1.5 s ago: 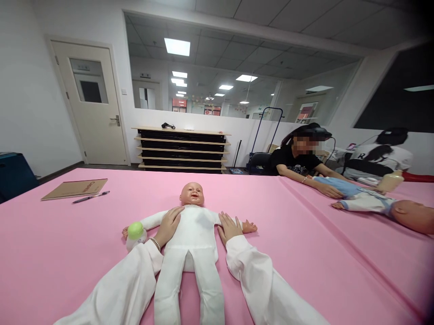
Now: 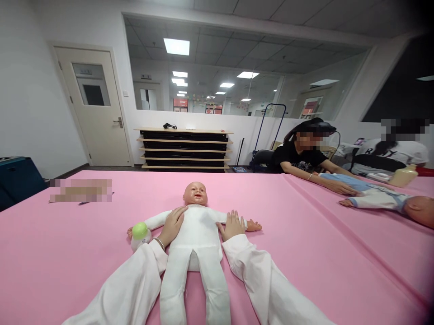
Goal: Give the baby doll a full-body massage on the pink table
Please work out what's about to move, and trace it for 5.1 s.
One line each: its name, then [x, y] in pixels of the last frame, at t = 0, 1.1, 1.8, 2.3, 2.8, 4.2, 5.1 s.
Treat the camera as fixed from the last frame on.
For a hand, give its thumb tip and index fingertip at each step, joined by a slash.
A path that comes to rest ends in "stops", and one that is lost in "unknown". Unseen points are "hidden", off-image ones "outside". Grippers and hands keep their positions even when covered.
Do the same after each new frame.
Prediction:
right hand: [218, 221]/[228, 212] [217, 223]/[219, 207] [220, 219]/[224, 211] [211, 226]/[208, 213] [223, 218]/[226, 212] [208, 230]/[203, 217] [226, 218]/[230, 212]

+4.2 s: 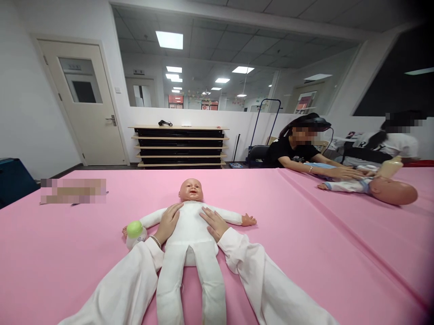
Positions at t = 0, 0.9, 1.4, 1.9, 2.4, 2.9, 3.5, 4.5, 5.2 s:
left hand: [179, 211]/[184, 205] [178, 212]/[182, 205] [164, 216]/[163, 208] [169, 214]/[168, 203] [161, 215]/[156, 207] [161, 216]/[157, 208] [171, 211]/[174, 202] [178, 214]/[182, 206] [178, 214]/[181, 207]
right hand: [204, 226]/[199, 213] [222, 213]/[226, 207] [222, 213]/[226, 208] [221, 214]/[223, 206] [211, 217]/[208, 205] [198, 245]/[186, 236] [201, 229]/[195, 216] [198, 258]/[182, 250] [206, 219]/[204, 208]

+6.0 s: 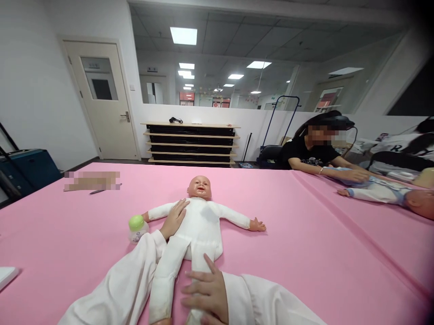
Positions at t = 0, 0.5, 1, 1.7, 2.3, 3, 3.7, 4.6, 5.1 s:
left hand: [186, 209]/[190, 202] [186, 210]/[189, 203] [186, 210]/[189, 203] [186, 280]/[193, 250] [179, 278]/[186, 251] [194, 314]/[208, 287] [194, 319]/[210, 317] [189, 305]/[203, 271] [194, 314]/[210, 306]
right hand: [196, 324]/[180, 306] [203, 271]/[198, 242] outside/[177, 310] [196, 319]/[185, 308] [205, 322]/[192, 313] [207, 317]/[192, 309] [199, 313]/[195, 306] stops

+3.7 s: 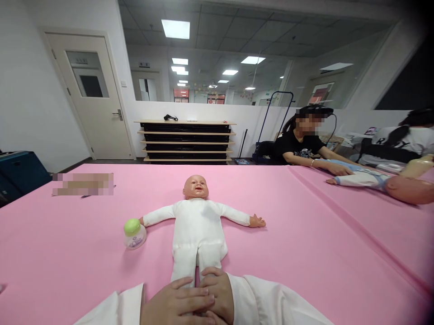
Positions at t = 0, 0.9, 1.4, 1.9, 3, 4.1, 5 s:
left hand: outside/[213, 323] [190, 312]/[204, 275] [196, 321]/[213, 311] [172, 307]/[184, 305] [187, 295]/[199, 291] [183, 272]/[186, 244] [192, 314]/[205, 291]

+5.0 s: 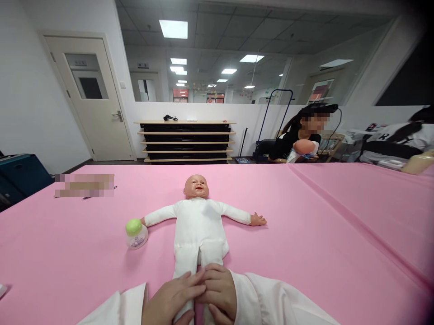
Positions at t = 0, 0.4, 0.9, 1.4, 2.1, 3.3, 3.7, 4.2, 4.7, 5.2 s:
left hand: [194, 312]/[207, 289] [190, 317]/[201, 309] unknown
right hand: [208, 311]/[193, 303] [210, 271]/[202, 246] [205, 304]/[190, 284] [217, 320]/[198, 302] outside/[186, 305] outside outside outside outside outside

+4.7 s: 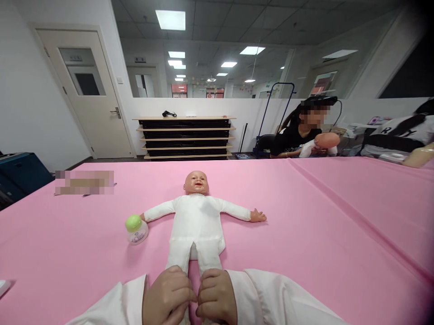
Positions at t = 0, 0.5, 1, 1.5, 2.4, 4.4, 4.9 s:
left hand: [189, 299]/[200, 305] [189, 298]/[200, 305] [188, 299]/[199, 305] [187, 299]/[199, 305] [187, 299]/[200, 306] [175, 208]/[180, 210] [166, 195]/[157, 189]
right hand: outside/[197, 317] outside/[197, 319] outside/[198, 320] outside/[200, 321] outside/[198, 321] [223, 201]/[217, 204] [229, 189]/[235, 187]

